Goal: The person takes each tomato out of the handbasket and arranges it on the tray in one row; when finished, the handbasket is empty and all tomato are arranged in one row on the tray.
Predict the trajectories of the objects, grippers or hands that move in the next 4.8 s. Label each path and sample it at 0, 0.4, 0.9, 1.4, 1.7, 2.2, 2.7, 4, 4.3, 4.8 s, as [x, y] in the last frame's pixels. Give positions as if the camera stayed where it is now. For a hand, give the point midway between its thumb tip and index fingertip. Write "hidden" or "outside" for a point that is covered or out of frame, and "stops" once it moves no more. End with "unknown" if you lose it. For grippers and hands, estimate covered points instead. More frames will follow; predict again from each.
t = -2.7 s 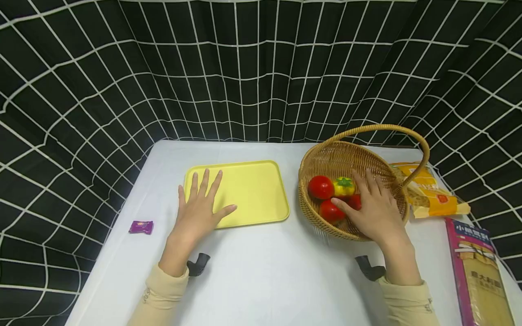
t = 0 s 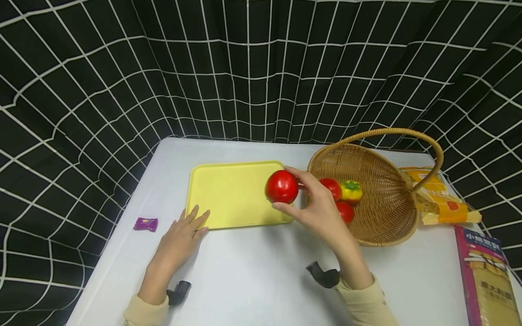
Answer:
deep red tomato: [281, 187] [251, 182] [219, 184] [205, 190] stops
right hand: [285, 187] [253, 179] [221, 182] [207, 188] [203, 188] [210, 184] [257, 177] [344, 205] stops

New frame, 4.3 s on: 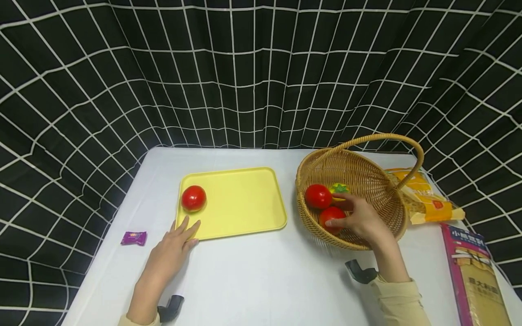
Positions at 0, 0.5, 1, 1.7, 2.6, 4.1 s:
red tomato: [332, 219] [334, 219] [335, 215] [316, 206] [234, 184] [217, 196]
right hand: [334, 210] [336, 211] [337, 207] [319, 203] [235, 182] [215, 192]

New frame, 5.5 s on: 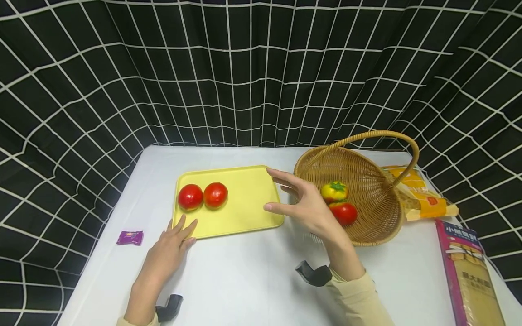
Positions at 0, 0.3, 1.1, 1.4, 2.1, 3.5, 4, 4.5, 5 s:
red and yellow tomato with green stem: [343, 214] [342, 214] [340, 213] [340, 213] [339, 214] [312, 202] [271, 191] [247, 188] [242, 190]
right hand: [271, 188] [299, 192] [347, 198] [351, 201] [347, 210] [319, 198] [278, 191] [252, 187] [247, 188]

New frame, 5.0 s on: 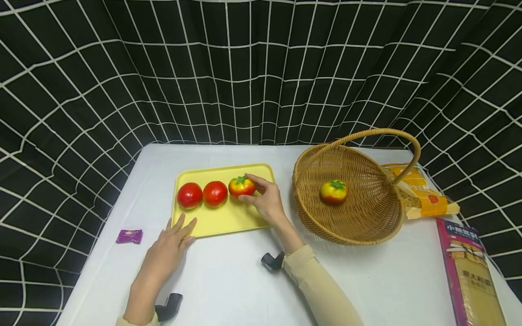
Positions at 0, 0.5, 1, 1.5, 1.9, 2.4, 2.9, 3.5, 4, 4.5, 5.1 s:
right hand: [247, 186] [246, 189] [246, 188] [249, 187] [253, 182] [290, 200] [346, 183] [341, 172] [337, 182] [337, 187] [334, 185]

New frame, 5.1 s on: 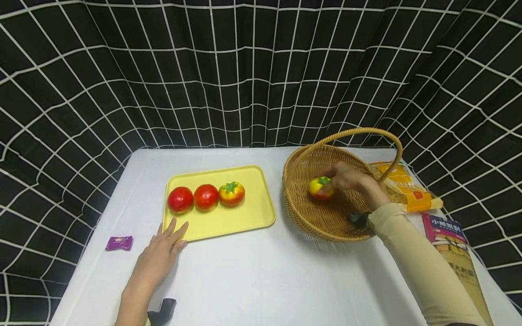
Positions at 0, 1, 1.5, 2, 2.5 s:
yellow tomato with green stem: [321, 189] [305, 197] [264, 192] [255, 190] [256, 191]
right hand: [323, 184] [303, 193] [265, 189] [258, 187] [260, 188]

